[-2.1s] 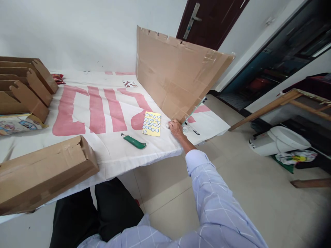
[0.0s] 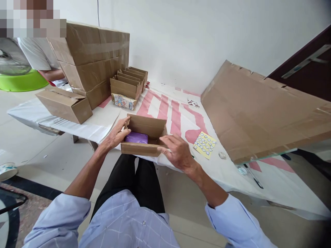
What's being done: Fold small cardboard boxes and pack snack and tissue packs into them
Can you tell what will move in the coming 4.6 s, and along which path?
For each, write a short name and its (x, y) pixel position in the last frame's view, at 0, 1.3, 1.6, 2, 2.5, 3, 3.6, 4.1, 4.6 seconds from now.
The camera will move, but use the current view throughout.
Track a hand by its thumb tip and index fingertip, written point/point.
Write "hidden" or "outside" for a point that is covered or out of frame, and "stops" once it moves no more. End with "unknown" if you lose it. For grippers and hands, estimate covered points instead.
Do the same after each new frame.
small cardboard box: (143, 136) (142, 140) (146, 144) (141, 136) (160, 116) stops
purple tissue pack: (137, 138) (142, 144) (143, 146) (158, 128) (174, 150) (154, 148) (141, 145) (139, 142) (137, 138)
left hand: (129, 130)/(130, 117) (135, 157)/(130, 129) (137, 158)/(131, 128) (133, 149)/(129, 124) (149, 126)/(146, 104) (144, 153)/(142, 140) (134, 149)/(131, 137) (132, 147)/(129, 135) (129, 142)/(129, 131)
right hand: (156, 146)/(157, 141) (139, 142)/(147, 143) (140, 142)/(144, 142) (164, 124)/(171, 119) (182, 146)/(182, 144) (162, 145)/(163, 144) (146, 148)/(147, 137) (145, 146)/(147, 134) (142, 148)/(147, 131)

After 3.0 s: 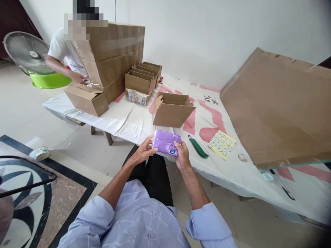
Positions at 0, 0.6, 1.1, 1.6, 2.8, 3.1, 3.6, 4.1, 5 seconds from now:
purple tissue pack: (167, 143) (153, 139) (152, 137) (150, 132) (152, 111) (148, 114) (143, 121) (142, 131) (147, 134)
left hand: (156, 147)/(154, 135) (146, 142)/(144, 131) (145, 140)/(142, 130) (142, 135)/(141, 125) (145, 118)/(144, 102) (142, 120)/(142, 106) (141, 126)/(141, 114) (139, 133)/(137, 120) (157, 128)/(154, 109)
right hand: (174, 141)/(175, 140) (159, 142)/(160, 132) (157, 141)/(160, 129) (154, 142)/(160, 127) (156, 121)/(165, 104) (150, 122)/(158, 107) (148, 131)/(153, 115) (179, 123)/(190, 116) (193, 117)/(193, 116)

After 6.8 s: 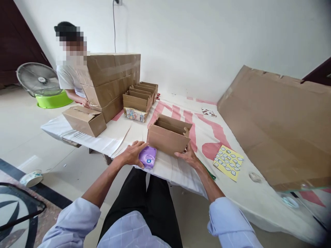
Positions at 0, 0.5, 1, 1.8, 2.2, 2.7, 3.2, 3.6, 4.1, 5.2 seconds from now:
small cardboard box: (169, 135) (140, 121) (138, 112) (135, 102) stops
purple tissue pack: (146, 158) (139, 149) (127, 122) (127, 127) (130, 120) (135, 114) stops
green utility knife: (210, 174) (210, 174) (210, 174) (210, 174) (210, 174) (210, 174) (210, 174) (210, 174) (200, 165) (200, 164)
left hand: (143, 167)/(149, 143) (135, 155)/(143, 140) (125, 129)/(125, 116) (129, 135)/(124, 133) (132, 128)/(127, 126) (137, 120)/(133, 119) (134, 137)/(134, 132) (116, 148)/(115, 141) (111, 154)/(110, 147) (74, 111)/(66, 111)
right hand: (174, 152)/(181, 135) (147, 137)/(156, 122) unknown

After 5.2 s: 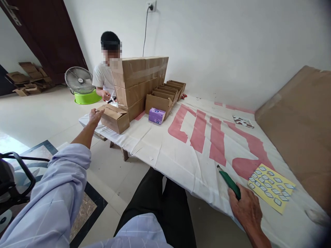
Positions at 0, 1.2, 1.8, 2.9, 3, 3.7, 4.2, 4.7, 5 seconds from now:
small taped cardboard box: (113, 118) (167, 145) (172, 151) (175, 160) stops
green utility knife: (229, 182) (228, 181) hidden (178, 146) (177, 146) (204, 149) (235, 156) (217, 178) (221, 181)
left hand: (105, 109)/(99, 109) (151, 145)/(148, 136) (156, 155)/(153, 141) (161, 160)/(160, 147) (161, 160)/(160, 146) (160, 159)/(158, 148) (159, 160)/(158, 148) (161, 157)/(161, 143) (164, 152)/(160, 143)

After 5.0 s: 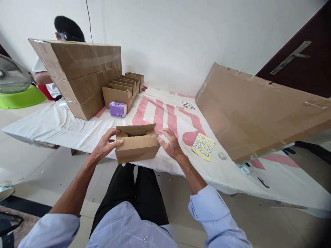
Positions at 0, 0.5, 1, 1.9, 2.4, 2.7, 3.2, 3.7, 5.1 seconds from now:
left hand: (123, 140)/(121, 133) (125, 136)/(121, 127) (124, 133)/(121, 126) (151, 136)/(153, 138) (150, 134)/(151, 137) (151, 134)/(151, 138) (153, 133)/(149, 136) (156, 135)/(150, 138) (134, 131)/(133, 129)
right hand: (158, 137)/(156, 133) (152, 136)/(150, 137) (152, 135)/(149, 137) (156, 136)/(152, 134) (156, 136)/(152, 134) (156, 136)/(152, 134) (156, 136)/(152, 134) (154, 137)/(152, 140) (222, 157)/(222, 160)

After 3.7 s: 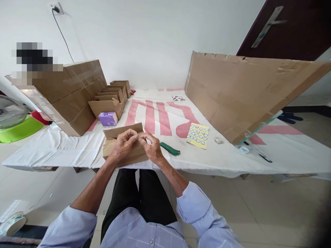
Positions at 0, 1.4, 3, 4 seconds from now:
crumpled wad of clear tape: (219, 141) (218, 142) hidden (190, 138)
left hand: (138, 135)/(135, 139) (119, 137)/(119, 135) (114, 137)/(113, 134) (112, 139)/(117, 139)
right hand: (137, 138)/(137, 141) (217, 142)/(218, 144) unknown

